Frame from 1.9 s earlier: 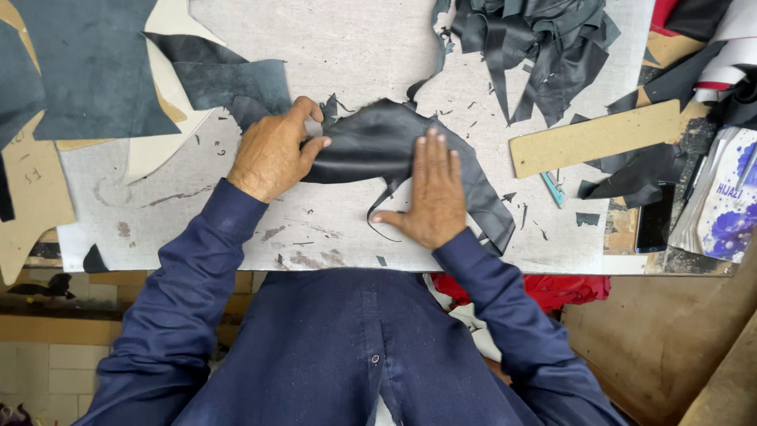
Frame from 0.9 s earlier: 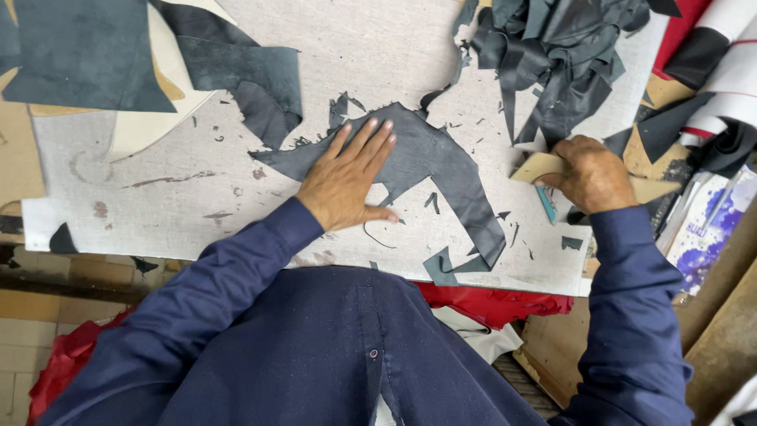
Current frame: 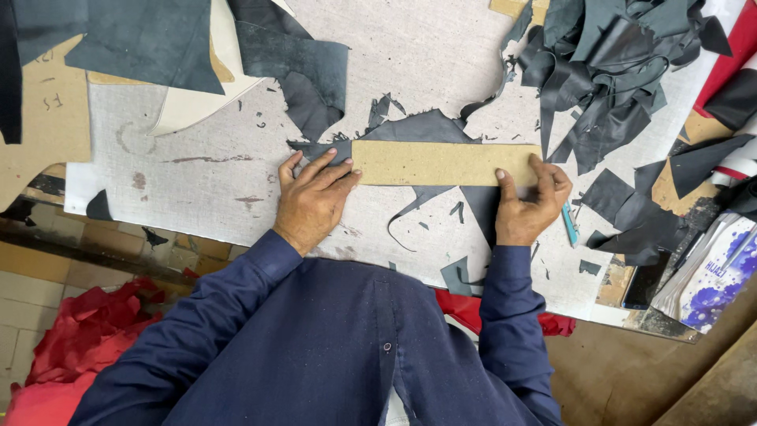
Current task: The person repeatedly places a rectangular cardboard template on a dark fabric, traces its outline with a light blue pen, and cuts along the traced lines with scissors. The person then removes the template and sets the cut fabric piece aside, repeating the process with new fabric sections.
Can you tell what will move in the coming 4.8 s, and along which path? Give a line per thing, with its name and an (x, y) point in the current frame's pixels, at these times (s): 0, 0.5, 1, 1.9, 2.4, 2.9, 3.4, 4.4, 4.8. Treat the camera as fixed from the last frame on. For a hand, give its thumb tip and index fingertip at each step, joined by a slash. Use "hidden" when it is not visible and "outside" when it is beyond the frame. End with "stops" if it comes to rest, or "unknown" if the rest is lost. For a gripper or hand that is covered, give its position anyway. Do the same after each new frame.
rectangular cardboard template: (446, 163) (443, 166) (440, 173) (430, 159) (431, 172) (389, 161) (422, 160) (453, 166) (396, 240)
light blue pen-like cutter: (569, 222) (569, 222) (569, 222) (595, 169) (471, 150) (337, 129) hidden hidden (547, 205)
left hand: (351, 188)/(357, 177) (357, 185)/(360, 173) (369, 185)/(358, 167) (416, 241)/(405, 178) (420, 245)/(409, 181) (419, 248)/(407, 181) (405, 222)/(403, 182) (384, 162)/(426, 152) (348, 247)/(389, 227)
right hand: (497, 170)/(537, 152) (495, 185)/(515, 164) (494, 186)/(505, 170) (578, 157)/(585, 133) (361, 170)/(338, 171) (370, 121)/(353, 120) (516, 140)/(500, 137) (536, 199)/(517, 181) (528, 212)/(544, 188)

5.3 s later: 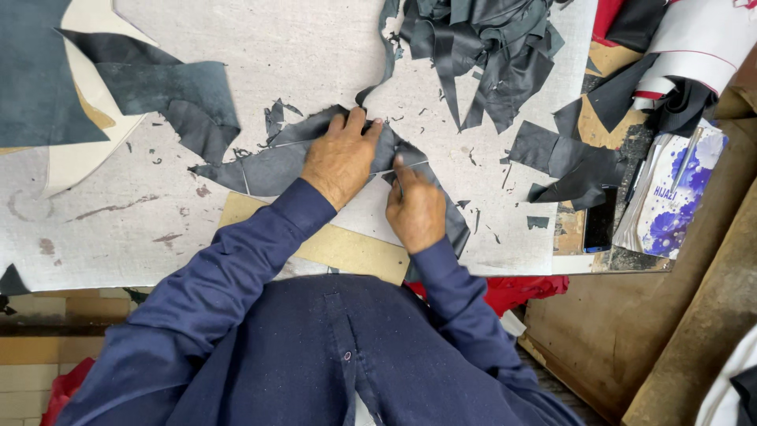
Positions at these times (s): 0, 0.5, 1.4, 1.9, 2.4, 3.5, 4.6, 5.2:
rectangular cardboard template: (325, 244) (325, 244) (351, 254) (546, 144) (546, 144) (556, 99) (293, 201) (314, 206)
light blue pen-like cutter: (438, 170) (416, 173) (391, 254) (582, 219) (453, 246) (559, 149) (391, 220) (402, 229)
ragged arched dark leather piece: (355, 154) (340, 125) stops
angular dark leather offcut: hidden (472, 231) (472, 231) (472, 231) (430, 252) (340, 198) (352, 192) (352, 192)
left hand: (365, 152)/(376, 118) (377, 168)/(370, 151) (331, 257)/(336, 230) (274, 192)/(255, 163) (404, 264)/(428, 201) (408, 272)/(406, 189) (283, 221)/(282, 191) (323, 225)/(323, 190)
right hand: (401, 182)/(397, 154) (385, 167)/(392, 146) (394, 264)/(399, 243) (525, 211)/(542, 207) (438, 262)/(444, 249) (542, 157)/(567, 139) (394, 222)/(392, 201) (394, 223)/(402, 214)

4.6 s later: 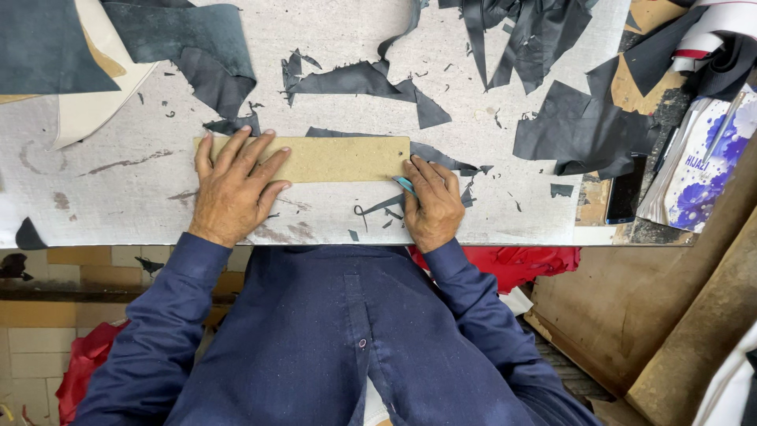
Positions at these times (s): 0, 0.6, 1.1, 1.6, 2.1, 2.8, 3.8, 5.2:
rectangular cardboard template: (305, 159) (327, 164) (331, 161) (325, 160) (334, 162) (325, 172) (307, 209) (574, 102)
light blue pen-like cutter: (406, 186) (417, 195) (431, 194) hidden hidden (439, 214) (636, 141) (437, 46)
ragged arched dark leather piece: (355, 80) (355, 80) (355, 80) (355, 80) (355, 80) (355, 80) (355, 80) (391, 48)
angular dark leather offcut: (367, 135) (367, 135) (367, 135) (367, 135) (367, 135) (367, 135) (567, 134) hidden
left hand: (292, 184)/(292, 152) (335, 189)/(334, 151) (346, 186)/(345, 157) (330, 182)/(336, 159) (346, 187)/(345, 157) (345, 200)/(356, 169) (312, 241)/(316, 173) (404, 66)/(403, 25)
right hand: (408, 188)/(407, 165) (409, 189)/(418, 179) (422, 181)/(435, 175) (338, 148)/(324, 138) (466, 160)/(453, 140) (438, 221)/(433, 199) (590, 136)/(603, 128) (400, 64)/(411, 39)

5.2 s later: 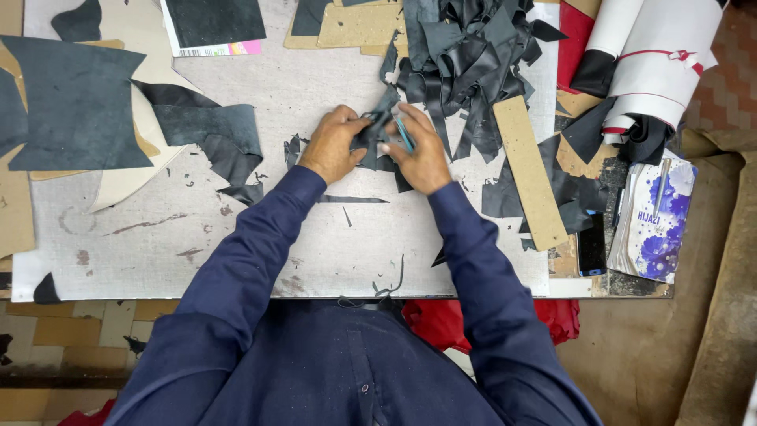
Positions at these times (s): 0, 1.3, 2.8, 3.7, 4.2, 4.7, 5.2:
rectangular cardboard template: (530, 173) (530, 173) (530, 173) (530, 173) (525, 178) (380, 227) (371, 216)
light blue pen-like cutter: (402, 131) (440, 173) stops
bow-shaped dark leather piece: (213, 130) (224, 136) (340, 187) (335, 204) (337, 207) (331, 194) (318, 190)
left hand: (381, 147)/(379, 119) (219, 170)/(217, 145) (225, 150)/(217, 164) (335, 254)/(332, 209) (385, 283)/(388, 211) (307, 243)/(293, 191) (303, 223)/(301, 202)
right hand: (377, 145)/(384, 128) (360, 161)/(368, 143) (434, 189)/(442, 199) (456, 179)/(482, 150) (518, 185)/(536, 172) (407, 226)/(406, 213) (378, 242)/(380, 214)

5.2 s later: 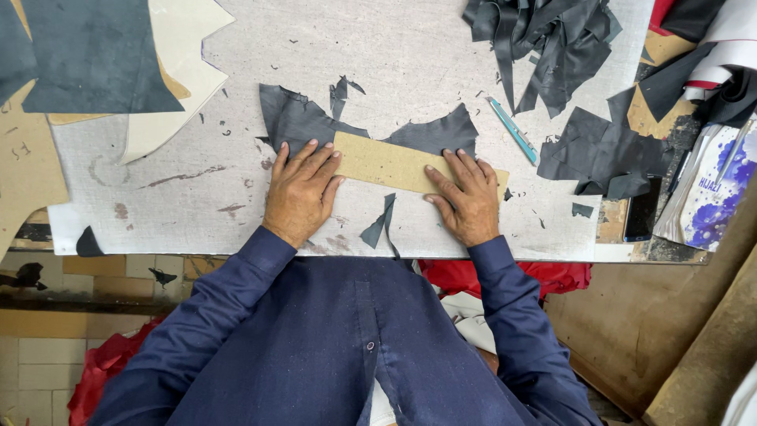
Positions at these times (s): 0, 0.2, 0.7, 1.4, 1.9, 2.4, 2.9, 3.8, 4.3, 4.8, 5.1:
rectangular cardboard template: (416, 169) (412, 165) (408, 164) (416, 173) (368, 151) (406, 170) (421, 131) (389, 99) stops
light blue pen-like cutter: (512, 130) (512, 130) (501, 117) (373, 89) (417, 132) (456, 169) (489, 201) (480, 196) (603, 203) (491, 133) (417, 187)
bow-shaped dark leather piece: (352, 130) (352, 130) (352, 130) (352, 130) (352, 130) (352, 130) (352, 130) (343, 150) (285, 132) (287, 135) (288, 172)
triangular dark leather offcut: hidden hidden hidden hidden hidden hidden hidden hidden (437, 135) (432, 133) (387, 218)
left hand: (344, 176)/(341, 152) (338, 178)/(335, 154) (378, 198)/(393, 176) (389, 192)/(395, 169) (386, 191)/(392, 172) (369, 197)/(391, 178) (372, 150)/(387, 121) (432, 179)/(437, 161) (397, 196)/(389, 184) (284, 138)/(254, 90) (272, 171)/(277, 157)
right hand: (422, 198)/(426, 168) (421, 192)/(418, 164) (494, 128)/(515, 99) (358, 157)/(334, 151) (367, 113)/(349, 107) (495, 178)/(481, 161) (482, 206)/(495, 192) (467, 204)/(482, 179) (564, 182)/(574, 179) (451, 150)/(479, 124) (399, 197)/(401, 186)

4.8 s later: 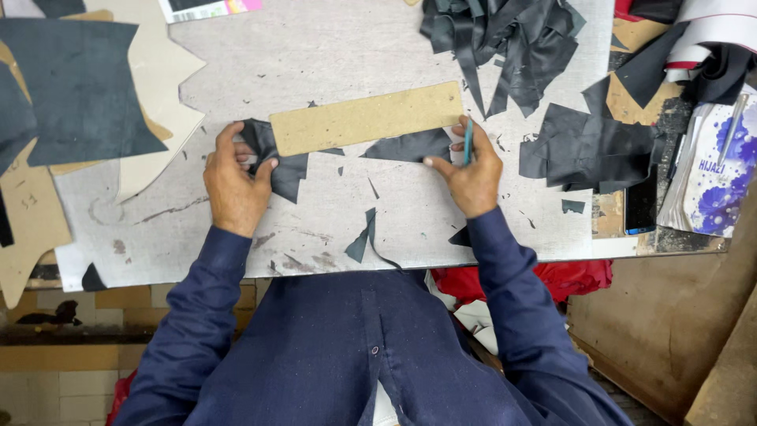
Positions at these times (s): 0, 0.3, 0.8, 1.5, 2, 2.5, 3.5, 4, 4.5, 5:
light blue pen-like cutter: (467, 141) (402, 200) (399, 267) (485, 30) outside (464, 159) (610, 104) (520, 125) (521, 147) (503, 151)
bow-shaped dark leather piece: (274, 163) (280, 197) hidden hidden hidden hidden hidden hidden hidden hidden
triangular dark leather offcut: (412, 147) (375, 233) (385, 243) hidden hidden hidden hidden hidden hidden hidden
small dark leather triangle: hidden hidden (263, 171) (275, 171) (336, 250) stops
bunch of dark leather scraps: (503, 41) (503, 41) (503, 41) outside outside (446, 60) (456, 61) (436, 48) stops
long dark gray leather scrap: hidden hidden hidden hidden hidden hidden (495, 133) (445, 80) (397, 147) (387, 150)
left hand: (272, 166)/(239, 126) (265, 198)/(268, 184) (309, 217)/(299, 199) (264, 171)/(258, 159) (326, 250)/(335, 232) (389, 108)/(363, 51) (265, 56)/outside (477, 166)/(467, 108) (343, 162)/(294, 111) (337, 155)/(304, 109)
right hand: (434, 161)/(458, 132) (387, 210)/(388, 200) (397, 273)/(397, 267) (460, 37)/(478, 0) outside (470, 154)/(467, 147) (605, 70)/(591, 72) (488, 118)/(473, 86) (474, 150)/(508, 138) (479, 147)/(491, 146)

